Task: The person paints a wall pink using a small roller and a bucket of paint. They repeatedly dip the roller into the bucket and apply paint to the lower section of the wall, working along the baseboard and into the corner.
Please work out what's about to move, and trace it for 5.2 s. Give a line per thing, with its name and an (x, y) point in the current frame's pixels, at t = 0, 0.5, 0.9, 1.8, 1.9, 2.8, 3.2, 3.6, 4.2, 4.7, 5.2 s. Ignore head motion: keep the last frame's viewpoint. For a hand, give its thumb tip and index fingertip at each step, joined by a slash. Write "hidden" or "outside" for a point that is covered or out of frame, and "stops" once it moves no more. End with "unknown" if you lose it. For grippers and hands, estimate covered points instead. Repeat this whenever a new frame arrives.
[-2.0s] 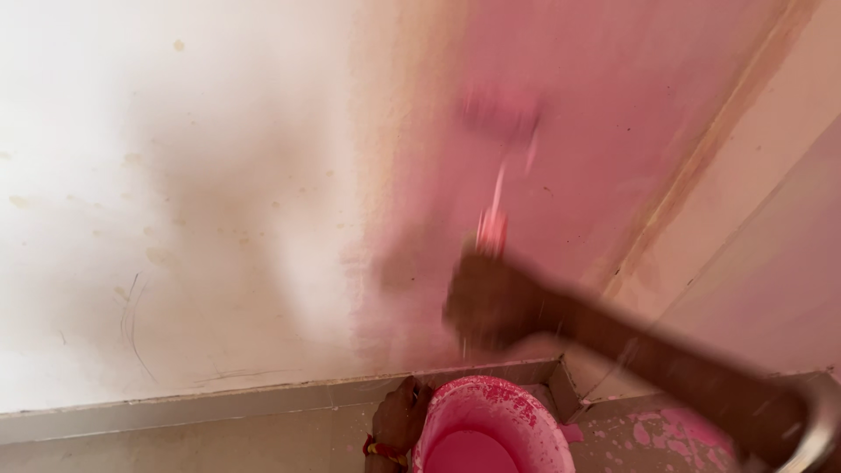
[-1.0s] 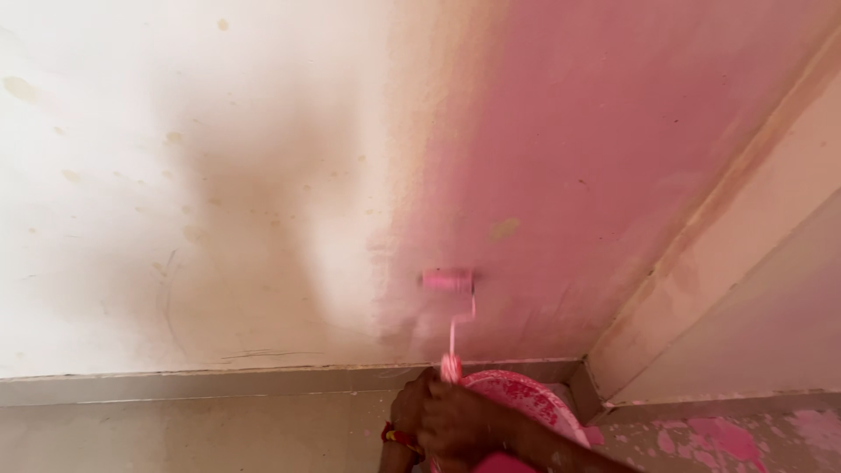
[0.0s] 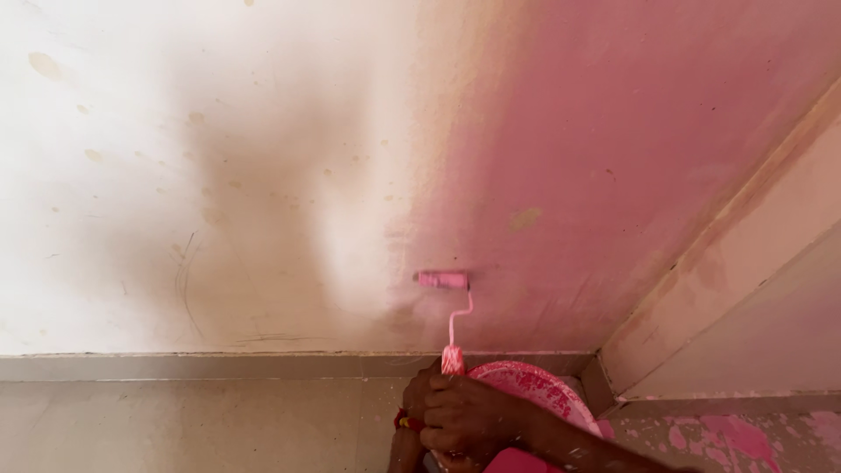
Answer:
small paint roller with red handle: (453, 335) (457, 311) (497, 316) (471, 340) (457, 355) (487, 338) (468, 359) (474, 337) (446, 339) (441, 331) (450, 324)
pink paint bucket: (526, 426) (519, 432) (524, 434) (525, 441) (527, 446) (523, 450) (529, 457) stops
left hand: (466, 378)/(453, 373) (462, 380)/(451, 371) (463, 370)/(451, 379) (476, 364)/(463, 342) (468, 362)/(459, 347) (467, 350)/(451, 329) (376, 337)/(373, 336) (377, 337)/(378, 337) (371, 338)/(377, 334) stops
right hand: (439, 453)/(448, 440) (441, 436)/(452, 427) (470, 300)/(493, 329) (446, 341)/(466, 355) (428, 364)/(436, 365) (500, 370)/(496, 329) (470, 373)/(478, 353) (487, 361)/(491, 338) (462, 362)/(466, 338) (463, 351)/(464, 333) (464, 346)/(475, 326)

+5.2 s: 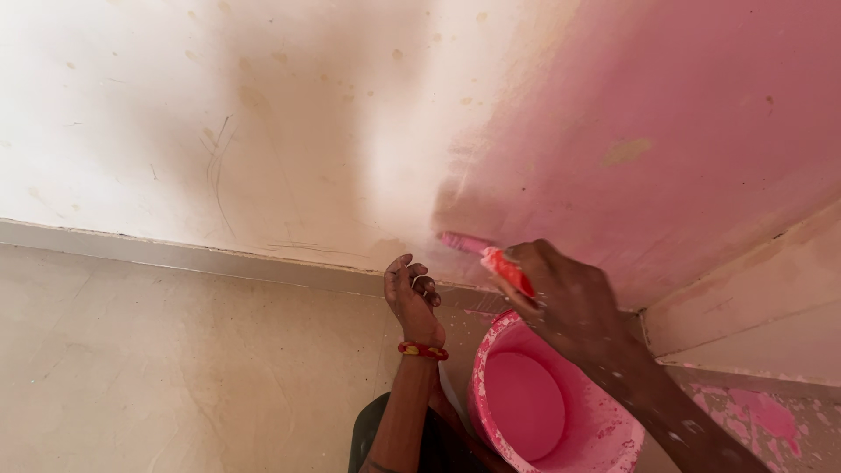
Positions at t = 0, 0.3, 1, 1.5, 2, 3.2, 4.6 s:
small paint roller with red handle: (493, 259) (468, 288) (471, 281) (472, 284) (489, 259) (521, 248) (682, 208)
left hand: (400, 261)/(409, 259) (393, 262)/(405, 257) (387, 263)/(403, 258) (393, 262)/(408, 258) (381, 268)/(421, 262) (384, 267)/(425, 265) (398, 261)/(433, 267)
right hand: (505, 284)/(519, 265) (469, 302)/(483, 274) (470, 296)/(485, 263) (474, 297)/(487, 270) (498, 280)/(513, 260) (534, 270)/(560, 249) (615, 316)/(639, 292)

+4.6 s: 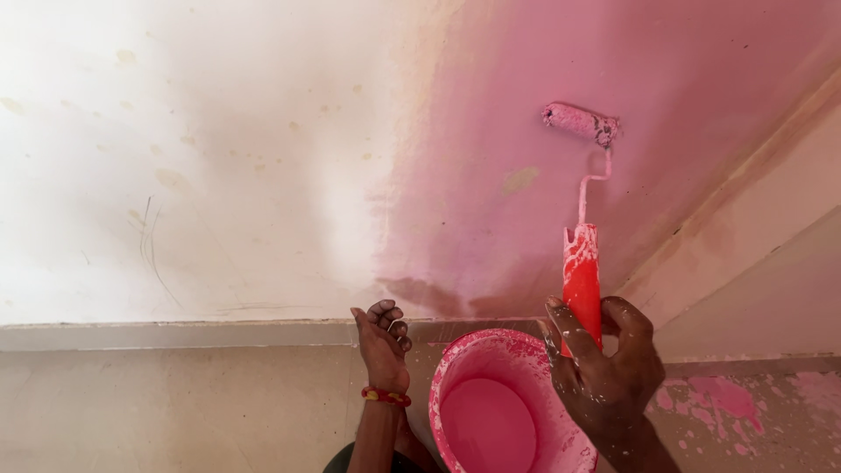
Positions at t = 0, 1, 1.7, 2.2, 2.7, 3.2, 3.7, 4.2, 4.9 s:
small paint roller with red handle: (582, 223) (559, 300) (621, 259) (619, 263) (573, 326) (597, 319) (687, 258) (612, 357) (604, 363)
pink paint bucket: (511, 409) (504, 408) (508, 414) (508, 414) (507, 413) (506, 414) (509, 417) (500, 418) (490, 423)
right hand: (548, 330)/(561, 305) (561, 364)/(537, 350) (631, 319)/(598, 317) (638, 318)/(602, 311) (596, 363)/(575, 370) (627, 347)/(612, 350) (709, 313)/(662, 305) (632, 382)/(616, 388) (621, 396)/(606, 393)

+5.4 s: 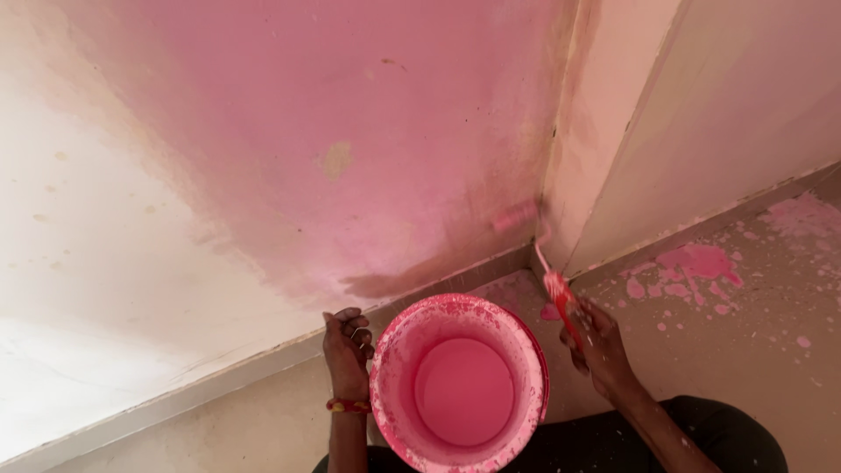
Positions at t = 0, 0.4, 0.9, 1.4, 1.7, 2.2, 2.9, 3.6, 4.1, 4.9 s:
small paint roller with red handle: (551, 276) (547, 273) (543, 277) (541, 281) (540, 284) (535, 280) (535, 292) (535, 294) (532, 296) (528, 298)
right hand: (570, 304)/(558, 304) (565, 304)/(552, 308) (562, 309)/(549, 305) (557, 311)/(545, 310) (557, 308)/(544, 309) (553, 311)/(542, 307) (550, 320)/(540, 318) (549, 318)/(538, 315) (545, 320)/(536, 317) (539, 322)/(531, 320)

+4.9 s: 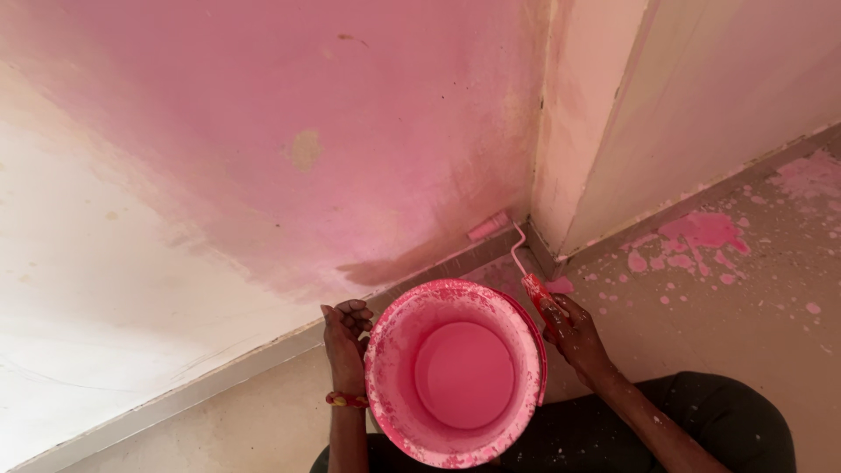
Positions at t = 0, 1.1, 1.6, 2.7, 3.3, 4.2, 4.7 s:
small paint roller with red handle: (528, 276) (529, 281) (530, 279) (506, 265) (509, 268) (504, 263) (537, 253)
pink paint bucket: (455, 373) (455, 375) (458, 373) (456, 374) (456, 373) (468, 370) (469, 364)
right hand: (540, 300)/(531, 298) (543, 301)/(534, 299) (541, 300)/(534, 298) (534, 296)/(533, 282) (533, 294)/(533, 277) (540, 291)/(546, 267) (561, 289)/(570, 263)

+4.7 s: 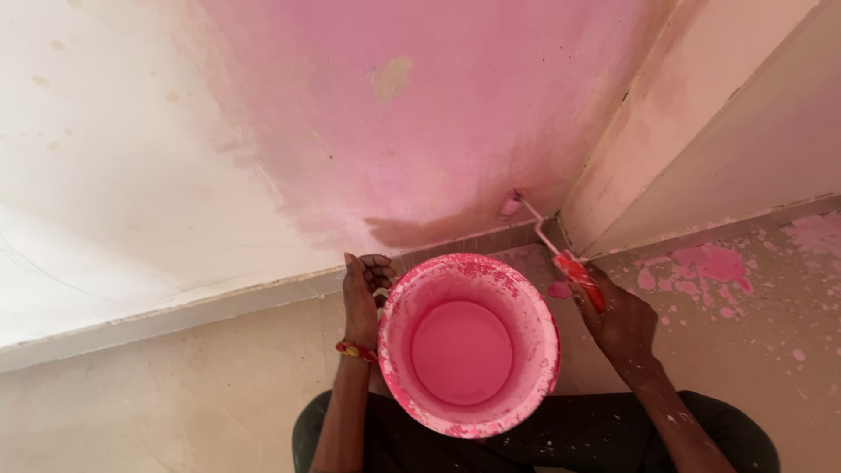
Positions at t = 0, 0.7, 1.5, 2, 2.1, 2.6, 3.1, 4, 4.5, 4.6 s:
small paint roller with red handle: (555, 252) (541, 258) (552, 258) (543, 261) (585, 262) (561, 264) (543, 267) (576, 271) (583, 266) (559, 273)
right hand: (571, 291)/(584, 268) (561, 292)/(573, 268) (572, 289)/(586, 268) (572, 292)/(586, 269) (591, 293)/(607, 273) (581, 292)/(596, 273) (563, 302)/(577, 281) (581, 302)/(600, 286) (590, 300)/(609, 285) (573, 304)/(590, 287)

